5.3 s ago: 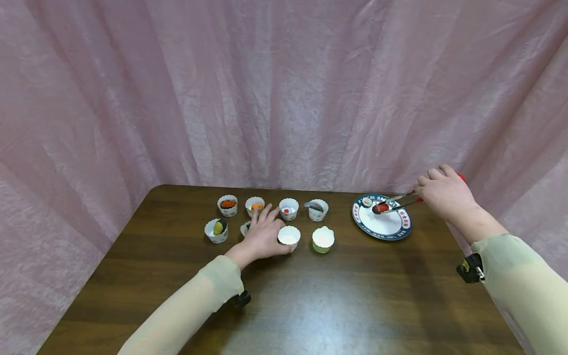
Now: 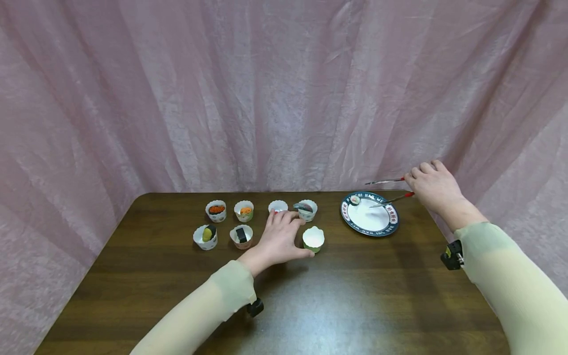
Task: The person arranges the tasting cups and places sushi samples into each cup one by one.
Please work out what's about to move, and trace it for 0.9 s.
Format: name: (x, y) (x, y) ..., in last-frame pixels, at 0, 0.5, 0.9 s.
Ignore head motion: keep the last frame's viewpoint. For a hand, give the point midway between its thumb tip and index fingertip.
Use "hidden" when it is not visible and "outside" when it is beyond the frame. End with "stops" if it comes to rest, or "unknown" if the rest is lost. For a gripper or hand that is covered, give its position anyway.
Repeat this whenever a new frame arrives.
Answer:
right hand: (409, 184) (405, 186) (398, 194)

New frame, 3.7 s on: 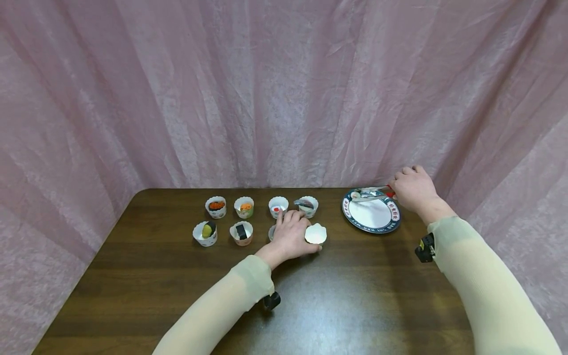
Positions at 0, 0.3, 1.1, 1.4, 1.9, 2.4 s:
metal tongs with red handles: (389, 191) (390, 191) (388, 194) (380, 196) (361, 212) (357, 215)
round white sushi roll: (356, 196) (357, 196) (349, 204) (339, 208) (321, 228) (316, 238)
right hand: (391, 191) (392, 192) (390, 193) (383, 194) (364, 210) (360, 213)

